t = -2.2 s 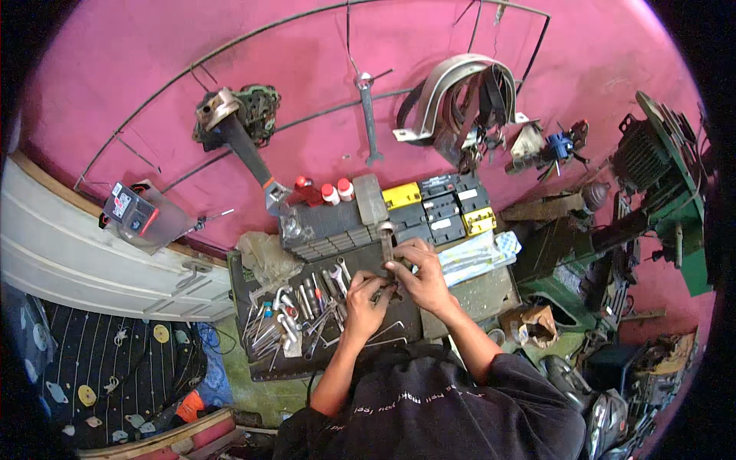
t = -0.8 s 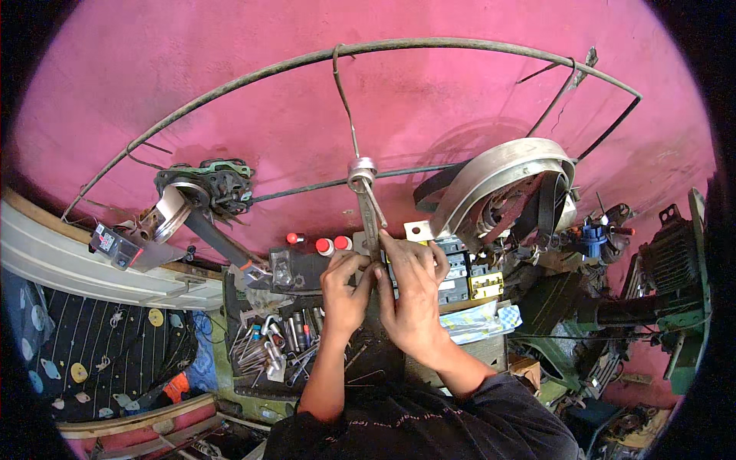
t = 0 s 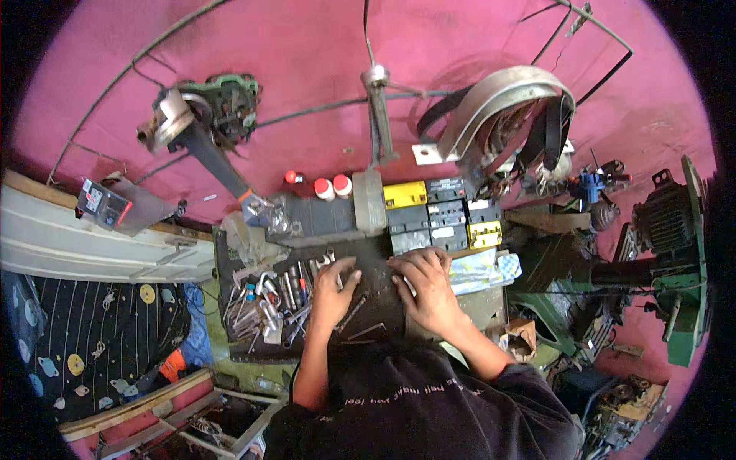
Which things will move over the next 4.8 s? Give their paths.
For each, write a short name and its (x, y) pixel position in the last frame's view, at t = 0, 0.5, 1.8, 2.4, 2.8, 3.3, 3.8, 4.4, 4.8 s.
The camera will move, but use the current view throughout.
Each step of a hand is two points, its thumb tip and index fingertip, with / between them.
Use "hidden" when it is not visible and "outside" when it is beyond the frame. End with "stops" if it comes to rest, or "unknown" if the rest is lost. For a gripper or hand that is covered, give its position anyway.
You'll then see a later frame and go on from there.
large shiny combination wrench: (298, 325) (298, 325) (298, 325) (298, 325) (291, 327) (295, 338) (303, 354) (360, 334) (365, 330)
small dark brown rag: hidden (393, 312) (363, 287) stops
left hand: (358, 276)/(352, 263) (348, 337)/(341, 329) (311, 339)/(308, 331) (298, 337)/(291, 329) (301, 344)/(292, 336) (303, 355)/(292, 345) (300, 371)/(290, 363) (345, 348)/(340, 337) (344, 347)/(339, 338)
right hand: (400, 279)/(395, 263) (395, 321)/(395, 311) (363, 310)/(360, 301) (334, 297)/(328, 286) (328, 309)/(317, 302) (321, 321)/(313, 315) (326, 338)/(319, 333) (388, 321)/(380, 309) (391, 324)/(389, 314)

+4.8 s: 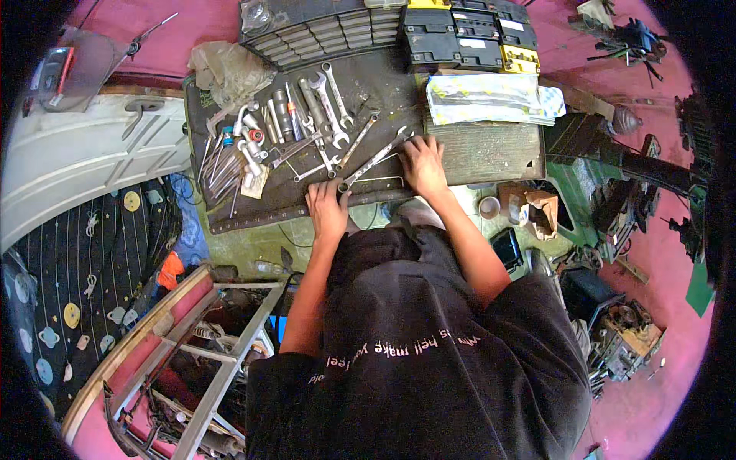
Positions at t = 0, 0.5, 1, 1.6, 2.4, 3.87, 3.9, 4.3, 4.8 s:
large shiny combination wrench: (375, 160) (378, 159) (385, 154) (378, 159) (384, 153) (373, 152) (374, 151) (376, 148) (377, 144)
small dark brown rag: (369, 109) (379, 111) (349, 178) (394, 154) (349, 184) (392, 141) (392, 133) (356, 185) (365, 166)
right hand: (406, 161)/(403, 148) (381, 119)/(373, 107) (357, 191)/(351, 183) (396, 159)/(395, 151) (355, 189)/(355, 183) (390, 151)/(386, 143) (396, 145)/(393, 136) (363, 186)/(361, 178) (369, 172)/(368, 164)

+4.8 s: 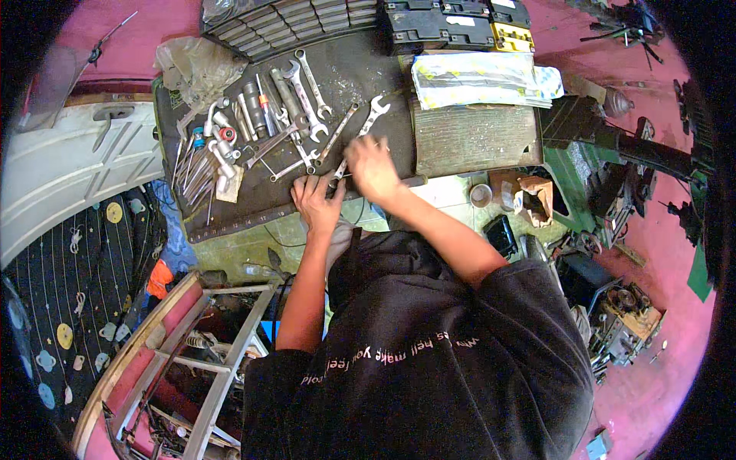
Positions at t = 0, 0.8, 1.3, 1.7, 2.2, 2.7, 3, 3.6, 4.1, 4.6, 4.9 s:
large shiny combination wrench: (362, 133) (356, 149) (349, 132) (369, 104) outside hidden hidden hidden hidden hidden hidden
small dark brown rag: (350, 159) (351, 137) hidden hidden hidden hidden hidden hidden hidden (337, 154) (337, 154)
left hand: (341, 182)/(331, 174) (340, 182)/(331, 174) (351, 147)/(340, 137) (374, 110)/(360, 83) unknown
right hand: (354, 165)/(353, 156) (363, 152)/(346, 137) (368, 138)/(353, 121) (378, 113)/(372, 89) unknown

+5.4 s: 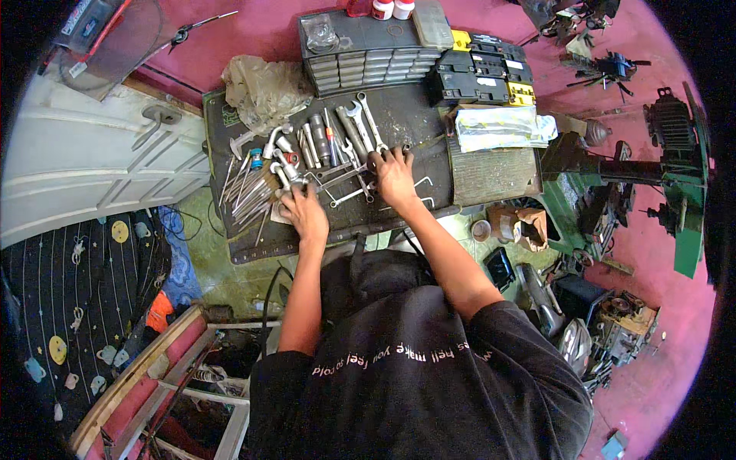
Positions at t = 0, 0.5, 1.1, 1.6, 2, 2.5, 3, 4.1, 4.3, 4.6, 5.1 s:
medium steel combination wrench: (337, 170) (360, 212) (356, 212) (357, 211) (357, 211) (347, 216) stops
small dark brown rag: (388, 187) (388, 187) (395, 192) (390, 192) (391, 186) (349, 220) (373, 208) (391, 206) stops
left hand: (312, 198)/(309, 184) (326, 225)/(324, 214) (322, 228)/(319, 215) (324, 227)/(321, 212) (326, 227)/(323, 214) (327, 228)/(325, 215) (328, 226)/(325, 216) (325, 229)/(322, 217) (323, 245)/(315, 228) (323, 280)/(315, 270) (348, 321)/(345, 307)
right hand: (380, 171)/(375, 160) (403, 215)/(396, 202) (401, 200)/(401, 181) (401, 198)/(396, 180) (401, 191)/(402, 181) (356, 223)/(345, 213) (382, 215)/(376, 207) (395, 218)/(388, 203) (414, 218)/(410, 197) (442, 236)/(443, 221) (455, 255)/(455, 251)

